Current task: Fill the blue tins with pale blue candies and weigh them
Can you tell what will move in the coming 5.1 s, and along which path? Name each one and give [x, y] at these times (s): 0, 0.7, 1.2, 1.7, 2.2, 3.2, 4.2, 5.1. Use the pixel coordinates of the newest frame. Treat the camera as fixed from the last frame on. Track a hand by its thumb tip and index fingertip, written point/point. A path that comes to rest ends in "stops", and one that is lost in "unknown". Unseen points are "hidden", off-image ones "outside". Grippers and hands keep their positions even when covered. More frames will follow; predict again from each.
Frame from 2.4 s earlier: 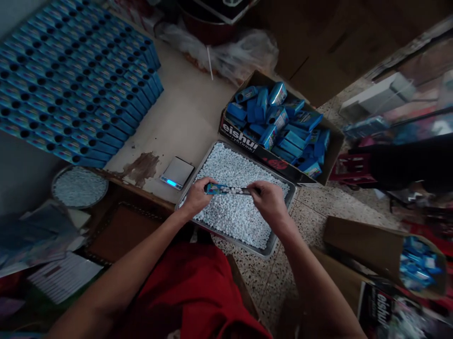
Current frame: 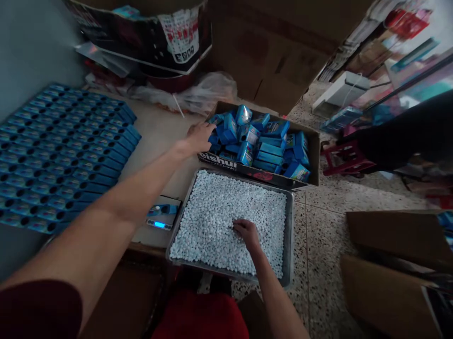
metal scoop: [236, 224] [253, 214] [231, 214] [245, 208] [230, 213] [244, 233] [244, 232] [223, 234]
blue candy tin: hidden [208, 200] [217, 215] [211, 229] [199, 221] [195, 226] [195, 244] [205, 230]
left hand: [209, 146]/[215, 131] [207, 207]/[203, 196] [217, 223]/[215, 213] [208, 236]/[209, 224] [195, 228]/[194, 218] [197, 233]/[191, 222] [195, 251]/[192, 241] [201, 234]/[204, 226]
right hand: [233, 225]/[232, 226] [274, 221]/[269, 218] [243, 215]/[237, 217] [246, 210]/[247, 209] [242, 213]/[240, 211] unknown

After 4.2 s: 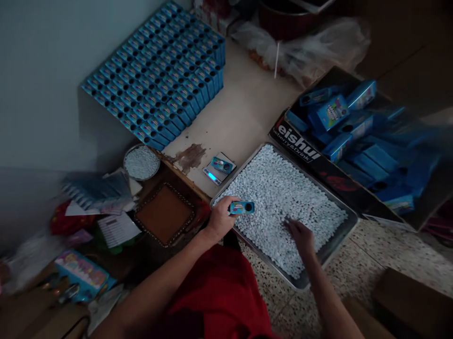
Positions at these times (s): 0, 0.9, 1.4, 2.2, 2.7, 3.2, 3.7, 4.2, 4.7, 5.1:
metal scoop: [287, 222] [291, 216] [293, 215] [296, 215] [305, 220] [269, 207] [291, 214] [288, 221] [287, 224] [286, 226]
blue candy tin: [241, 207] [255, 201] [250, 201] [256, 196] [258, 198] [240, 194] [255, 198] [256, 203] [239, 211] [231, 211]
left hand: [238, 212]/[240, 204] [250, 203]/[256, 197] [250, 209]/[250, 197] [253, 201]/[257, 193] [256, 205]/[259, 195] [241, 199]/[242, 190] [251, 203]/[257, 196] [256, 211]/[255, 199] [238, 217]/[239, 207] [231, 217]/[229, 208]
right hand: [293, 226]/[291, 227] [302, 215]/[294, 214] unknown

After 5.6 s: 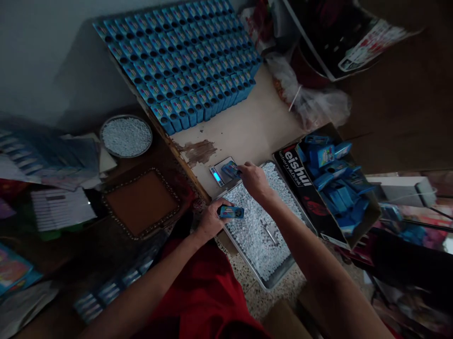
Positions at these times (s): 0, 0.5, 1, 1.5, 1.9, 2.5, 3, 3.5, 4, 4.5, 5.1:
blue candy tin: [231, 212] [233, 215] [240, 222] [239, 215] [236, 210] [238, 211] [233, 214] [236, 214] stops
left hand: [230, 219]/[231, 209] [232, 222]/[233, 213] [238, 228]/[240, 218] [236, 221]/[239, 211] [235, 216]/[236, 206] [236, 218]/[237, 208] [231, 221]/[234, 210] [233, 220]/[236, 210] [232, 218]/[233, 208] unknown
right hand: [243, 174]/[237, 173] [255, 182]/[252, 174] [257, 202]/[256, 201] [256, 186]/[255, 188] [244, 174]/[239, 173] [241, 174]/[238, 172] [250, 198]/[253, 191] [252, 191]/[254, 191] [241, 176]/[239, 172] [240, 170]/[236, 171] [251, 174]/[250, 175]

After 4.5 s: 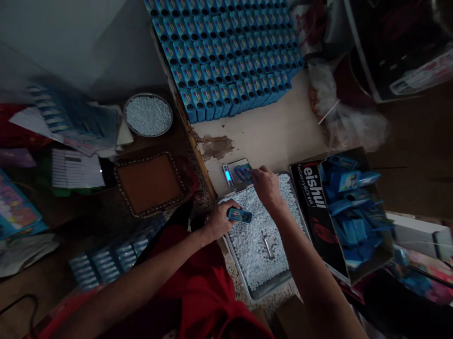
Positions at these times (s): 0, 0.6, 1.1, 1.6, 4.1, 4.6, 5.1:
metal scoop: [268, 247] [268, 247] [268, 247] [268, 247] [268, 242] [263, 236] [273, 242]
blue candy tin: [239, 215] [240, 217] [240, 220] [243, 221] [249, 171] stops
blue candy tin: hidden hidden hidden hidden hidden [357, 201] [267, 212]
right hand: [254, 174]/[249, 174] [264, 182]/[263, 181] [255, 208]/[254, 206] [265, 206]/[264, 205] [279, 265]/[276, 257] [269, 247]/[264, 245] [268, 254]/[265, 254]

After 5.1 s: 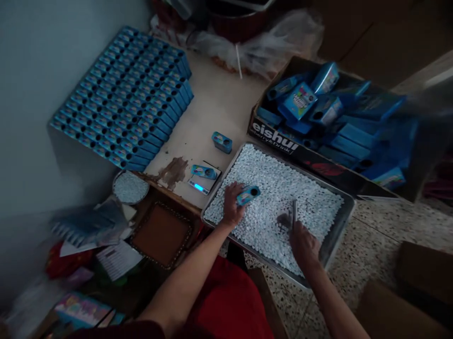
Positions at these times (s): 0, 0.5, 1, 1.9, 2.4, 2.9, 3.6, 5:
metal scoop: [294, 214] [285, 219] [283, 219] [299, 219] [297, 219] [307, 213] [285, 213] [279, 218]
blue candy tin: [248, 195] [276, 192] [255, 189] [249, 203] [249, 203] [249, 203] [243, 183] [277, 196]
left hand: [248, 201]/[243, 190] [272, 195]/[272, 186] [245, 192]/[251, 183] [212, 203]/[215, 192] [186, 195]/[191, 184] [203, 204]/[207, 192] [249, 186]/[240, 183] [278, 202]/[271, 191]
right hand: [295, 229]/[294, 231] [287, 228]/[284, 221] [295, 239]/[291, 238] [301, 233]/[300, 233] [293, 229]/[295, 231] [310, 227]/[309, 227] [277, 215]/[275, 214] [280, 220]/[277, 219]

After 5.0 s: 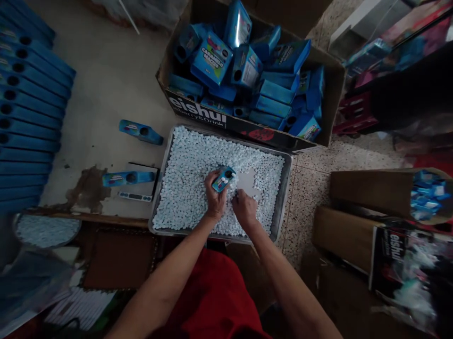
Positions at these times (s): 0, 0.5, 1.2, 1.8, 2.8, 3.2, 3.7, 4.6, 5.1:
metal scoop: [236, 198] [241, 198] [256, 195] [238, 194] [239, 186] [239, 184] [272, 195] [221, 183] [235, 178]
blue candy tin: [223, 180] [216, 180] [202, 193] [183, 196] [58, 145] [71, 141] [64, 144] stops
blue candy tin: [212, 58] [212, 58] [212, 58] [212, 58] [212, 58] [212, 58] [210, 66] [184, 171] [195, 172]
left hand: [228, 184]/[220, 175] [214, 183]/[213, 175] [201, 195]/[199, 184] [186, 203]/[182, 188] [85, 159]/[70, 142] [94, 141]/[75, 124] [212, 60]/[197, 63] [172, 181]/[177, 167] [187, 179]/[192, 166]
right hand: [239, 198]/[237, 198] [258, 212]/[250, 212] [275, 202]/[269, 201] [257, 194]/[251, 195] unknown

